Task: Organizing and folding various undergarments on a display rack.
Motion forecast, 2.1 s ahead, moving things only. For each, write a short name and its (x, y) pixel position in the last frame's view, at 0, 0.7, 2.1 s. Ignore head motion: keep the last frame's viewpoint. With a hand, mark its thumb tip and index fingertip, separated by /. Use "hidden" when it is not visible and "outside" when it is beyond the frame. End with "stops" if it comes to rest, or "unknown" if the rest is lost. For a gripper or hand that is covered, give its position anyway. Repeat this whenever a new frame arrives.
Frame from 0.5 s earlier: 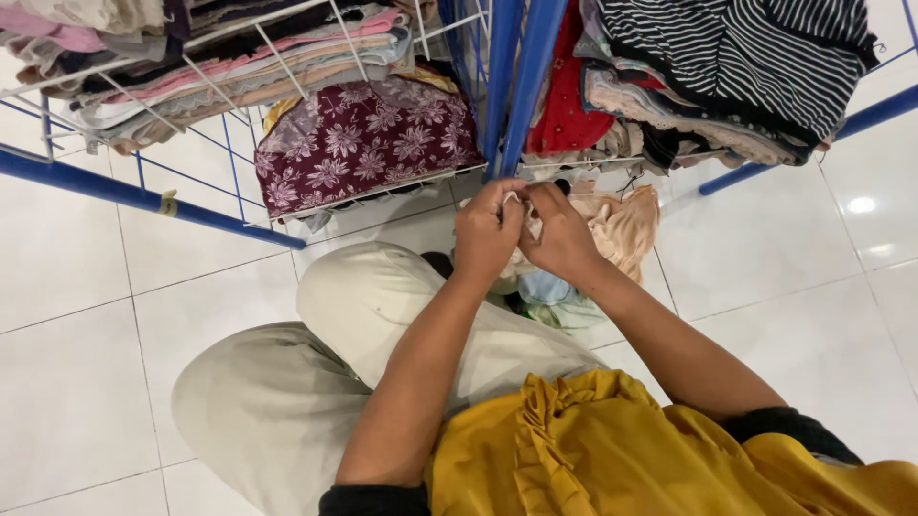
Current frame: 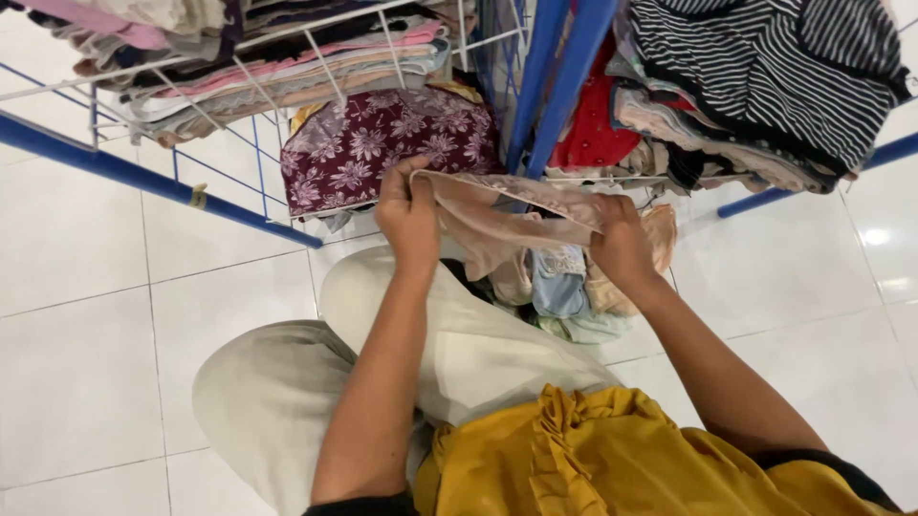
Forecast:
peach-beige underwear: (502, 219) (436, 212) (402, 186)
left hand: (423, 175)/(428, 161) (314, 167)/(321, 168) (357, 235)/(335, 209)
right hand: (600, 231)/(587, 195) (514, 195)/(523, 199) (485, 204)/(491, 184)

